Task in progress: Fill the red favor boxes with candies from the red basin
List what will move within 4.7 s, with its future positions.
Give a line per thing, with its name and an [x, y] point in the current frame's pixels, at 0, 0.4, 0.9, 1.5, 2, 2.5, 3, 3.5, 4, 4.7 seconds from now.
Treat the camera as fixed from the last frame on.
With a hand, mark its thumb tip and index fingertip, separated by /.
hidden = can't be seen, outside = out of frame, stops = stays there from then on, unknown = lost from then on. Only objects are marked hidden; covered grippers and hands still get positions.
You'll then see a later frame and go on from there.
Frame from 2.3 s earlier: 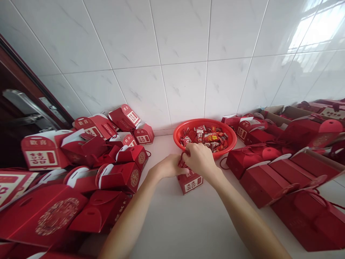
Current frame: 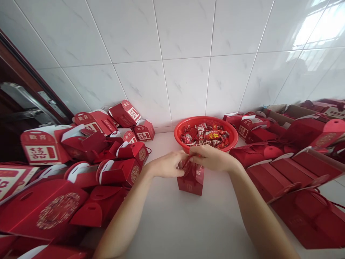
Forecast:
red favor box with double-happiness label: [191, 177] [191, 176] [194, 172] [208, 158] [233, 152] [232, 148] [289, 146] [290, 136] [290, 130] [288, 135]
left hand: [183, 172]/[188, 168] [179, 174]/[184, 171] [189, 165]/[193, 157] [188, 146]/[189, 143] [220, 221]/[224, 216] unknown
right hand: [194, 158]/[194, 163] [192, 159]/[193, 166] [192, 154]/[191, 159] [212, 128]/[212, 134] [240, 119]/[241, 122] [244, 117]/[243, 118] [326, 108]/[323, 107] unknown

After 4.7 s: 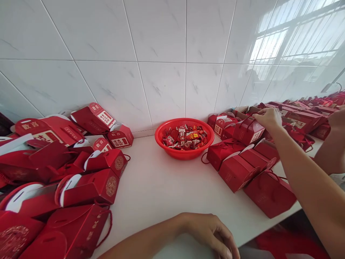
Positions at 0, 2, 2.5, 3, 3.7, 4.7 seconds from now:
red favor box with round gold emblem: [36, 160] [36, 160] [31, 162] [71, 140] [165, 174] [164, 173]
left hand: outside [142, 125]/[145, 123] [55, 150]/[38, 149] [59, 125]/[45, 132] [169, 161]/[163, 162] [163, 180]/[176, 164]
right hand: [251, 117]/[255, 116] [153, 178]/[157, 182] [153, 178]/[157, 183] [153, 178]/[157, 182] [177, 159]/[176, 158] [169, 180]/[167, 167]

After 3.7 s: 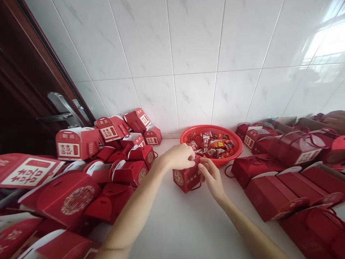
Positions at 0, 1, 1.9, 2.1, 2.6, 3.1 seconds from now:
left hand: [191, 164]/[186, 163] [184, 180]/[198, 168] [181, 177]/[187, 158] [183, 176]/[186, 160] [184, 176]/[183, 162] [185, 177]/[186, 160]
right hand: [199, 163]/[198, 163] [189, 182]/[189, 169] [193, 175]/[197, 179] [194, 175]/[197, 177] [196, 175]/[198, 175] [198, 172]/[198, 173]

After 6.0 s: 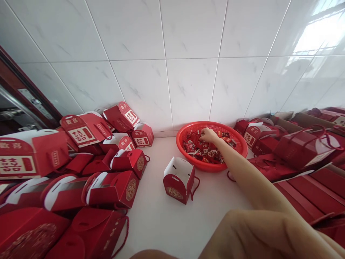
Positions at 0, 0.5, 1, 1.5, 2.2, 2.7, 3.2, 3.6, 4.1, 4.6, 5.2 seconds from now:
bunch of red wrapped candies: hidden [199, 136] [200, 122] [223, 127] [227, 133] [221, 134] [218, 132] [215, 130] [207, 124] [209, 124] [200, 129]
dark red candy packet with pale label: hidden hidden hidden hidden [190, 135] [200, 128] [204, 131] [197, 128] [190, 123] [192, 122] [196, 126]
right hand: [198, 137]/[200, 136] [195, 139]/[198, 138] [197, 119]/[203, 120] [225, 115]/[224, 123] [231, 116]/[221, 127] [221, 122]/[213, 126] [220, 121]/[213, 124] [212, 128]/[209, 127] [212, 125]/[214, 126] [218, 123]/[218, 123] [204, 132]/[203, 130]

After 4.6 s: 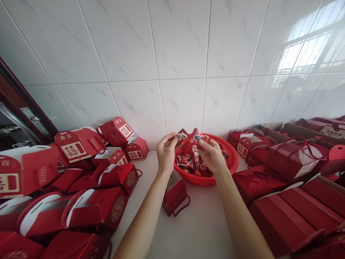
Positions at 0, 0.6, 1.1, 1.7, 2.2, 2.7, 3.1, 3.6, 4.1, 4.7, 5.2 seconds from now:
bunch of red wrapped candies: [197, 138] [189, 142] [190, 144] [193, 147] [205, 142] [206, 143] [207, 142] stops
left hand: [179, 137]/[177, 135] [182, 139]/[182, 137] [186, 141]/[186, 139] [187, 146]/[185, 135] [182, 159]/[186, 159] [191, 178]/[191, 171] [191, 176]/[194, 168] [189, 174]/[194, 173] [190, 158]/[194, 156] [193, 153]/[192, 157] [192, 169]/[194, 167]
right hand: [205, 137]/[206, 137] [191, 146]/[192, 143] [193, 146]/[193, 143] [196, 144]/[197, 144] [207, 140]/[209, 141] [207, 140]/[210, 142] [210, 140]/[210, 140] stops

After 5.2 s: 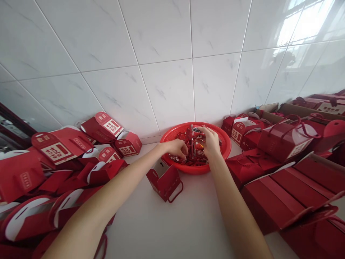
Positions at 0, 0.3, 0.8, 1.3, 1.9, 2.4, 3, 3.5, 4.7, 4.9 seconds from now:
left hand: [184, 160]/[186, 158] [186, 169]/[191, 167] [182, 154]/[190, 152] [180, 149]/[185, 139] [179, 147]/[184, 141] [180, 142]/[184, 138] [188, 133]/[187, 130] [184, 130]/[186, 128] [180, 157]/[183, 156] [180, 158]/[181, 157]
right hand: [198, 127]/[200, 130] [198, 128]/[201, 130] [199, 127]/[201, 130] [199, 127]/[200, 130] [198, 127]/[199, 130] [198, 127]/[199, 129] [195, 127]/[197, 130] [190, 131]/[198, 128] [194, 131]/[201, 127] [194, 130]/[201, 128]

